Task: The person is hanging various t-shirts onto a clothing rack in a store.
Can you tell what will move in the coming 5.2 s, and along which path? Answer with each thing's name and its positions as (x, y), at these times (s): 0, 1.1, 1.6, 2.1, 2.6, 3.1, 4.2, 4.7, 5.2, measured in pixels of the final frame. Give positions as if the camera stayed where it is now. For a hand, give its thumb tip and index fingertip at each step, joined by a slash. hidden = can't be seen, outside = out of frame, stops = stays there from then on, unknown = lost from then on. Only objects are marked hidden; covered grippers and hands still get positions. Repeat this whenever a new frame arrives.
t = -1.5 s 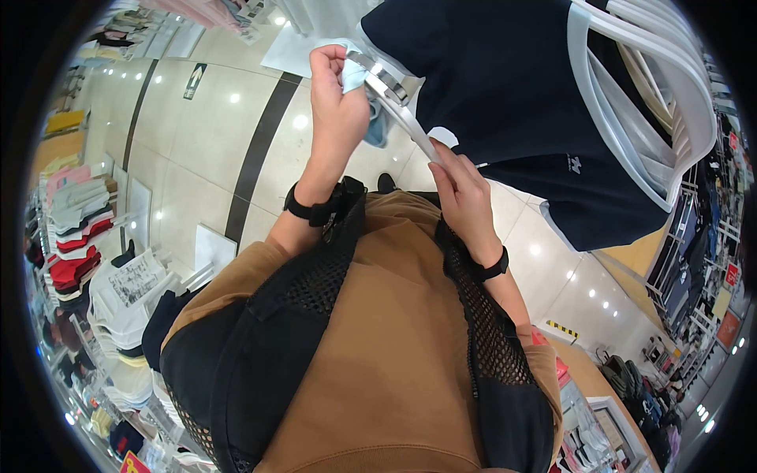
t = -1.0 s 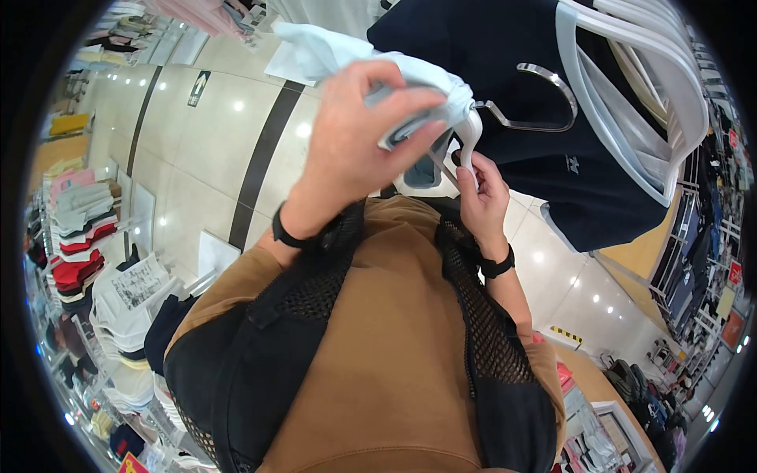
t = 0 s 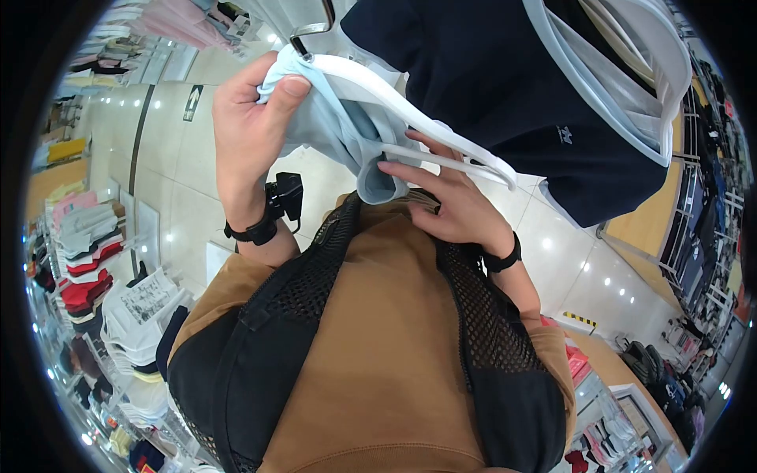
light blue t-shirt: (337, 130) (392, 142) (386, 143) (402, 156) (385, 147) (401, 159) (401, 150) (412, 152) (410, 130)
white plastic hanger: (343, 73) (425, 119) (440, 118) (432, 108) (455, 139) (447, 144) (432, 132) (488, 146) (511, 163)
left hand: (312, 71)/(305, 75) (393, 113)/(378, 107) (347, 79)/(333, 76) (367, 110)/(332, 101) (343, 116)/(336, 97) (370, 132)/(357, 121) (378, 126)/(361, 116) (351, 121)/(348, 107) (332, 54)/(330, 47)
right hand: (417, 210)/(384, 179) (420, 160)/(433, 150) (431, 159)/(452, 153) (453, 169)/(465, 150) (462, 154)/(464, 144) (453, 162)/(454, 150) (449, 157)/(461, 144) (498, 164)/(512, 159) (533, 177)/(543, 180)

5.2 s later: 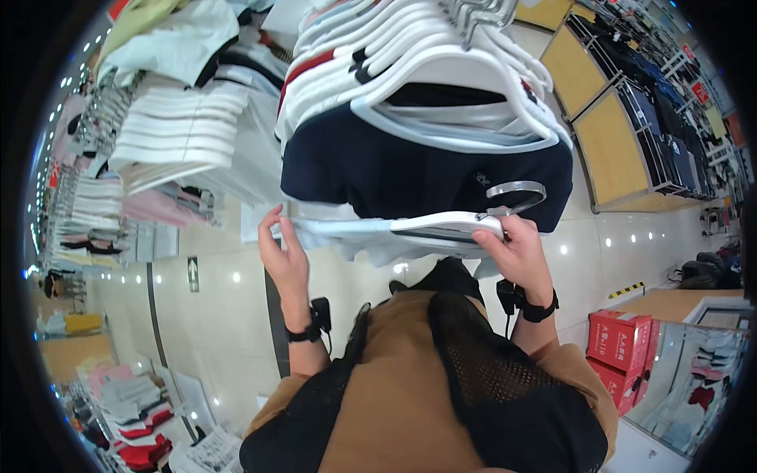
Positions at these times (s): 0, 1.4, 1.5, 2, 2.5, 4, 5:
light blue t-shirt: (378, 240) (528, 188) (534, 180) (522, 176) (507, 178) (497, 176) (497, 176)
white plastic hanger: (467, 220) (513, 99) (507, 78) (449, 47) (439, 78) (435, 71) (435, 71)
left hand: (286, 217)/(282, 210) (438, 38)/(418, 23) (444, 35)/(420, 22) (459, 60)/(426, 28) (449, 78)/(420, 32) outside unknown
right hand: (470, 232)/(481, 227) (556, 114)/(556, 102) (552, 93)/(551, 81) (506, 54)/(511, 43) (526, 123)/(528, 78) outside unknown

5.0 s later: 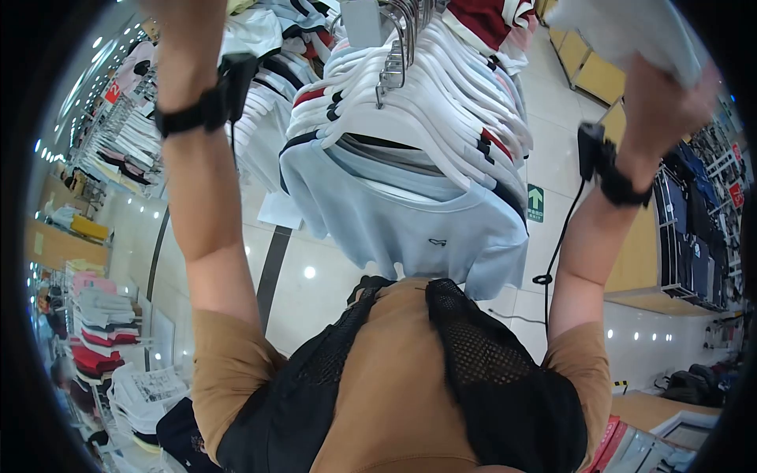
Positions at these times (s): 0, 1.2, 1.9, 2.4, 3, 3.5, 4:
white t-shirt with black lettering: (627, 30) (324, 251) (323, 244) (343, 291) (358, 260) stops

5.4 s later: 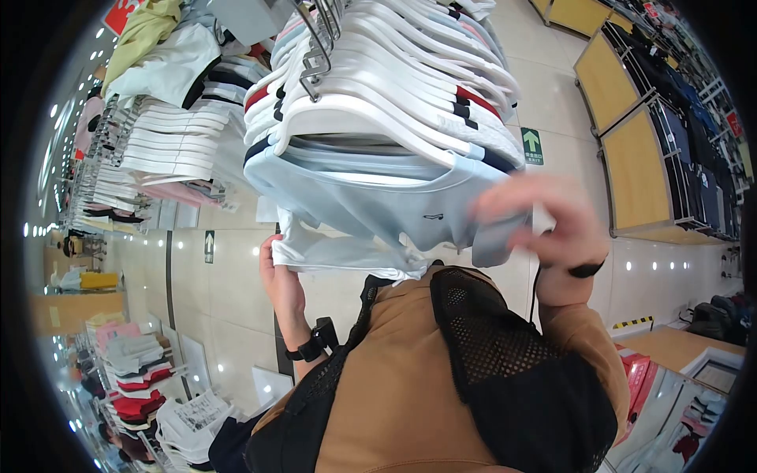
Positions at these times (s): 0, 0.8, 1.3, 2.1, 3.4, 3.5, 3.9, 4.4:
white t-shirt with black lettering: (343, 254) (328, 254) (313, 258) (324, 262) (307, 257) (306, 256) (309, 268) (294, 269)
white plastic hanger: hidden (405, 52) (407, 55) (411, 59) (506, 207) (475, 236) (365, 231) (342, 238)
left hand: (278, 242)/(281, 233) (285, 233)/(285, 221) (281, 237)/(279, 226) (292, 240)/(289, 229) (266, 231)/(274, 233) (265, 231)/(273, 233) (260, 240)/(264, 234) (236, 235)/(240, 240)
right hand: (496, 271)/(472, 240) (467, 84)/(457, 70) (434, 80)/(425, 68) (442, 55)/(431, 65) (597, 268)/(582, 260) (563, 276)/(555, 264) (456, 270)/(448, 259) (440, 268)/(433, 257)

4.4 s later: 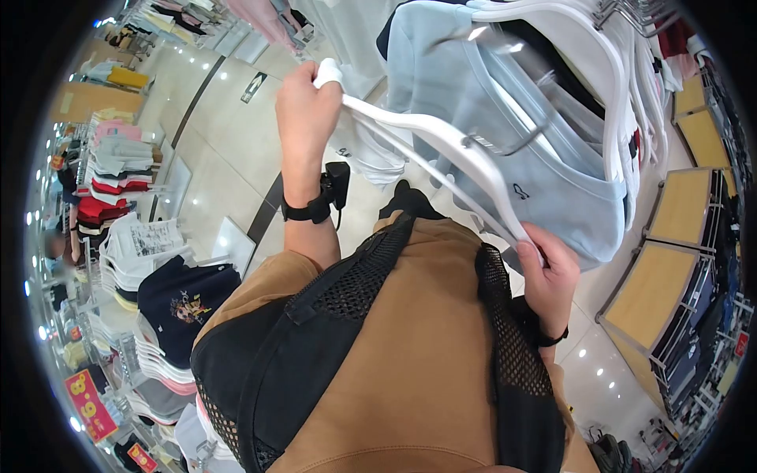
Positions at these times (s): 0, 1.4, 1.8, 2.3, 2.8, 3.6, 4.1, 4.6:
white t-shirt with black lettering: (364, 142) (400, 165) (407, 162) (379, 152) (396, 158) (422, 161) (427, 174) (438, 183)
white plastic hanger: (455, 144) (407, 114) (399, 123) (347, 90) (408, 117) (465, 143) (446, 127) (443, 120)
left hand: (330, 71)/(327, 79) (391, 106)/(367, 95) (366, 104)/(345, 95) (301, 74)/(296, 84) (370, 107)/(364, 107) (409, 137)/(382, 119) (389, 125)/(356, 114) (392, 124)/(358, 115)
right hand: (518, 237)/(518, 223) (507, 189)/(475, 184) (521, 164)/(484, 149) (471, 204)/(477, 191) (467, 196)/(479, 187) (460, 189)/(474, 178) (494, 193)/(504, 163) (507, 185)/(524, 181)

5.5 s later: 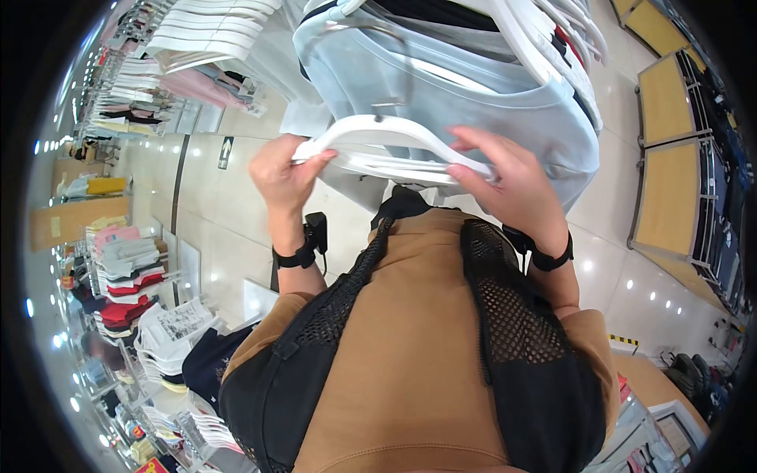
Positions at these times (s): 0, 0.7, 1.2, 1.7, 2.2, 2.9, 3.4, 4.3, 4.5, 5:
white t-shirt with black lettering: (384, 180) (411, 166) (437, 163) (451, 156) (454, 128) (445, 126) (463, 104) (456, 134) stops
white plastic hanger: (381, 127) (455, 128) (490, 143) (517, 106) outside outside outside outside stops
left hand: (340, 146)/(310, 144) (300, 133)/(294, 133) (309, 41)/(301, 31) (397, 4)/outside outside outside outside (431, 13)/outside (419, 19)/outside (406, 25)/outside
right hand: (455, 164)/(455, 130) (468, 138)/(479, 113) (502, 156)/(514, 147) (537, 117)/(555, 121) outside/(542, 4) outside outside (487, 33)/outside (489, 83)/(530, 14) (553, 123)/(564, 58)

